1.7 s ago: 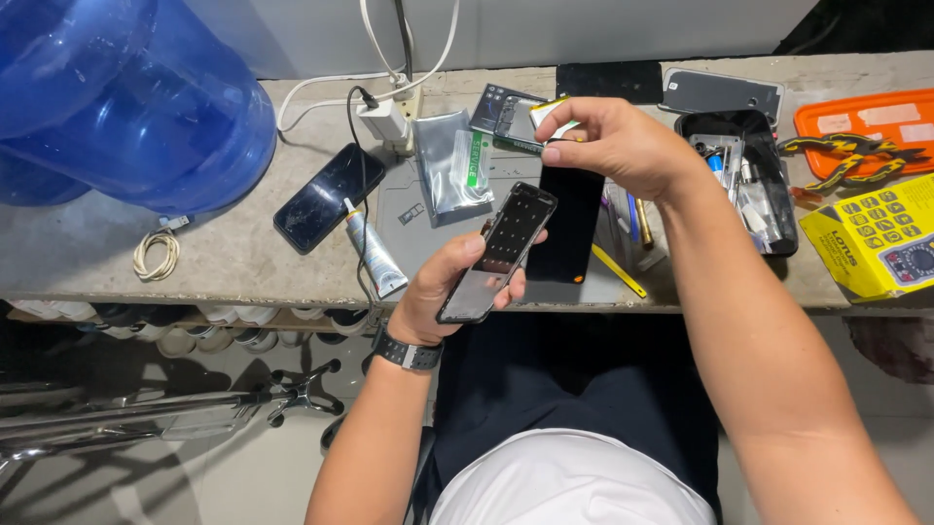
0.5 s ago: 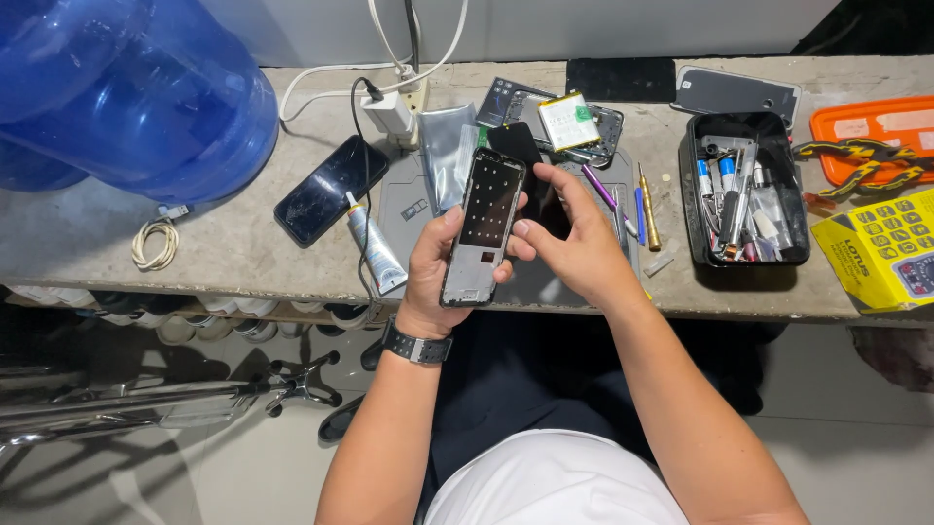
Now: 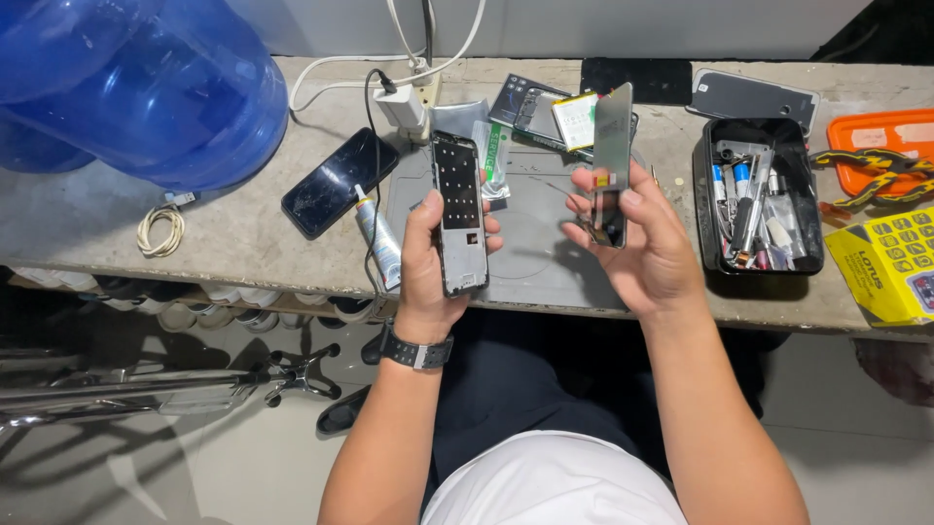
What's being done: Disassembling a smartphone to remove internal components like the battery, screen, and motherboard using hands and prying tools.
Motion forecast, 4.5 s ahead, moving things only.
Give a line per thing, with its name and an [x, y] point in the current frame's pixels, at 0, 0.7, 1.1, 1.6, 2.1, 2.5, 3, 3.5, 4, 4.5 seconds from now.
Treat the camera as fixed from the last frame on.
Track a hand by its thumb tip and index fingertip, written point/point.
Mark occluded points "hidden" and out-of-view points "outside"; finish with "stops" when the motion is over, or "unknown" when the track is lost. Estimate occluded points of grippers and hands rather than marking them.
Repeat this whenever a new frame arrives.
phone chassis with exposed circuit board: [460, 213] [485, 210] [491, 210] [489, 213] [481, 210] [512, 225] [513, 231] [510, 228] [522, 232] [525, 231]
replacement phone screen with flex cable: [611, 165] [579, 200] [574, 204] [572, 209] [568, 210] [548, 222] [548, 220] [545, 225] [535, 232] [535, 231]
left hand: [437, 194]/[480, 184] [474, 197]/[487, 185] [487, 196]/[480, 171] [472, 202]/[480, 175] [470, 198]/[463, 168] [515, 221]/[481, 179] [512, 226]/[490, 191] [508, 226]/[487, 190] [530, 235]/[491, 195] [535, 234]/[494, 195]
right hand: [626, 196]/[612, 164] [617, 225]/[571, 207] [613, 228]/[575, 210] [596, 247]/[575, 204] [579, 254]/[578, 198] [557, 264]/[557, 201] [548, 263]/[552, 205] [543, 269]/[548, 213] [529, 279]/[541, 215] [527, 285]/[537, 218]

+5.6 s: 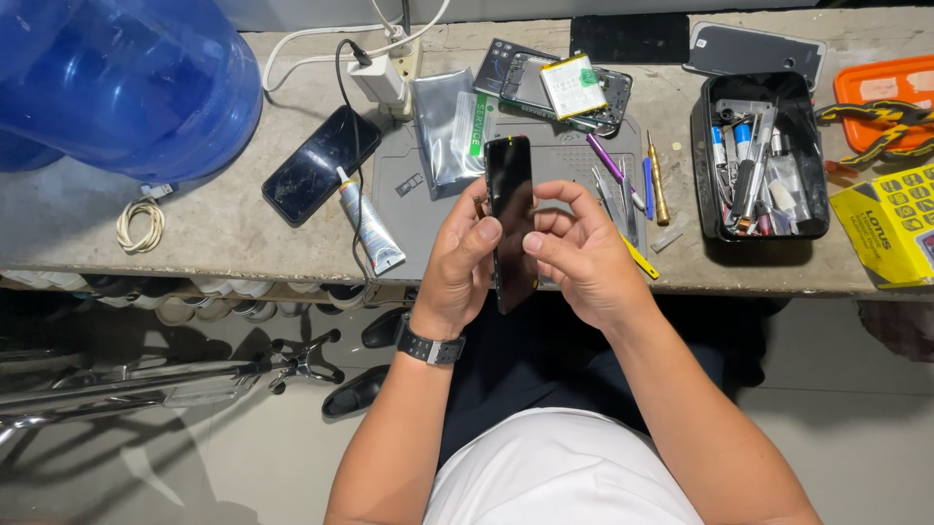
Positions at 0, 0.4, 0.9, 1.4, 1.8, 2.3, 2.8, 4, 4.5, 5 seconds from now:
phone chassis with exposed circuit board: [492, 219] [478, 212] [459, 203] [458, 212] [485, 228] [522, 236] [516, 222] stops
replacement phone screen with flex cable: [512, 223] [530, 208] hidden hidden hidden hidden hidden hidden hidden hidden
left hand: [496, 216]/[504, 171] [496, 208]/[493, 168] [450, 214]/[505, 182] [401, 205]/[481, 182] [424, 202]/[516, 197] [503, 220]/[519, 192] [494, 237]/[528, 195] stops
right hand: [522, 239]/[536, 192] [549, 225]/[555, 182] [493, 231]/[466, 217] [519, 241]/[506, 223] [537, 235]/[529, 218] [553, 220]/[543, 209] [526, 229]/[531, 216] [521, 231]/[508, 226] stops

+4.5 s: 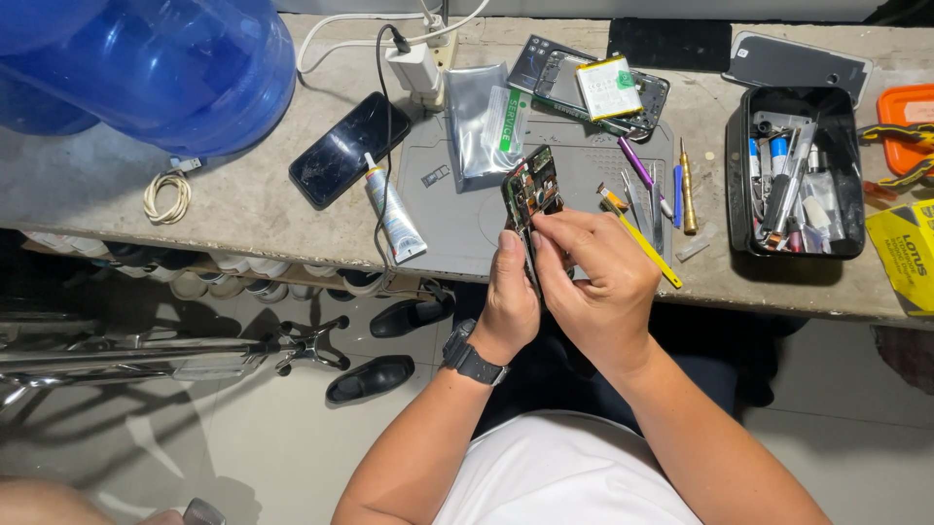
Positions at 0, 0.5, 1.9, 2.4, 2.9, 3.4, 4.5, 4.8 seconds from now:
phone chassis with exposed circuit board: [536, 219] [535, 219] [529, 226] [529, 229] [538, 232] [544, 237] [533, 226] [535, 226]
left hand: [516, 237]/[558, 200] [516, 235]/[554, 198] [498, 233]/[523, 189] [509, 230]/[534, 192] [519, 224]/[545, 192] [521, 223]/[548, 194] [504, 227]/[539, 188] [515, 232]/[547, 193]

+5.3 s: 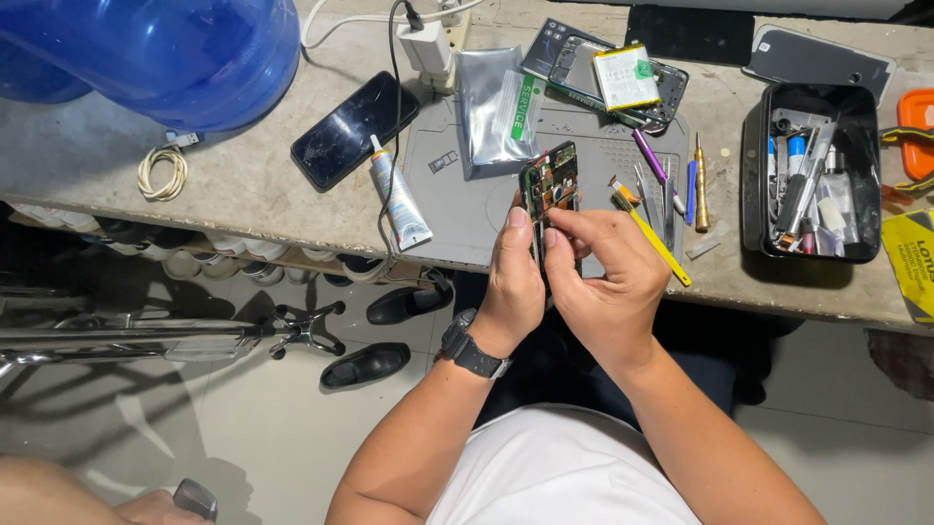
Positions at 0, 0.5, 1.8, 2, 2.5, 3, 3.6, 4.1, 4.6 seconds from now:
left hand: [531, 223]/[567, 183] [518, 214]/[553, 177] [526, 217]/[563, 182] [526, 217]/[564, 182] [524, 217]/[562, 182] [525, 214]/[561, 180] [531, 222]/[564, 185] [518, 219]/[561, 191] [515, 220]/[548, 208]

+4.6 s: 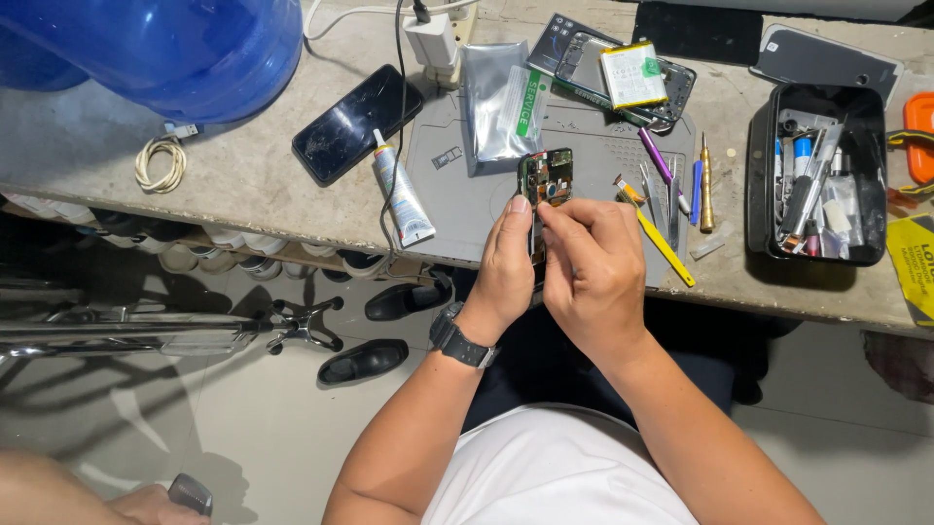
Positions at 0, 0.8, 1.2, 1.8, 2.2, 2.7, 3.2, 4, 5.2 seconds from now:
phone chassis with exposed circuit board: [547, 223] [559, 230] [565, 238] [562, 242] [559, 245] [570, 251] stops
left hand: [518, 217]/[551, 206] [534, 219]/[560, 216] [537, 220]/[563, 228] [534, 226]/[556, 236] [535, 221]/[562, 226] [552, 225]/[581, 223] [550, 244]/[576, 247] [547, 234]/[575, 222] [552, 238]/[573, 226]
right hand: [556, 223]/[542, 210] [608, 231]/[553, 218] [623, 230]/[557, 227] [610, 234]/[557, 230] [589, 232]/[638, 164] [567, 235]/[615, 159] [571, 233]/[614, 161] [566, 232]/[607, 156] [575, 233]/[608, 163]

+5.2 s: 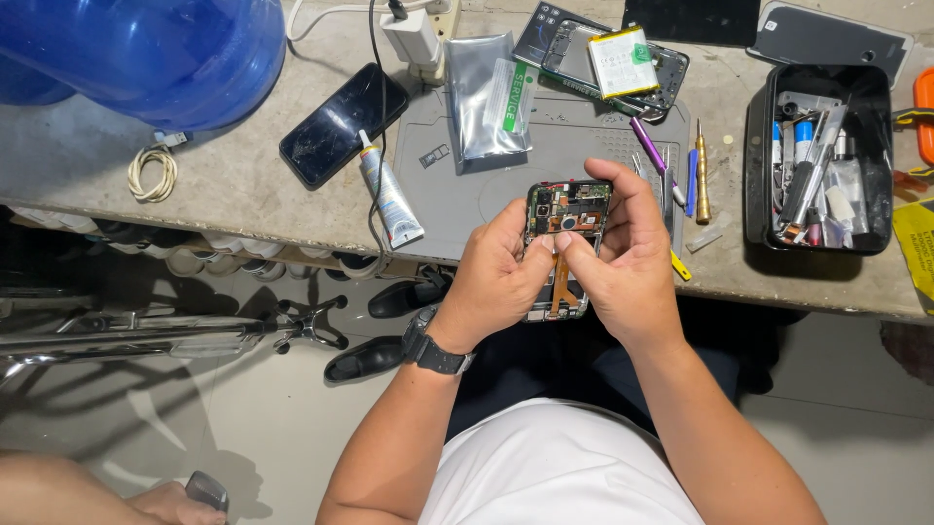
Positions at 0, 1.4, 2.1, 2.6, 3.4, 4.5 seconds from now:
phone chassis with exposed circuit board: [562, 248] [545, 213] [556, 207] stops
left hand: [537, 238]/[558, 225] [503, 213]/[521, 187] [517, 207]/[537, 177] [524, 214]/[542, 187] [523, 216]/[543, 184] [519, 214]/[538, 175]
right hand: [560, 233]/[591, 160] [537, 234]/[556, 211] [549, 220]/[549, 217] [554, 220]/[551, 213] [555, 221]/[547, 217] [555, 222]/[542, 215]

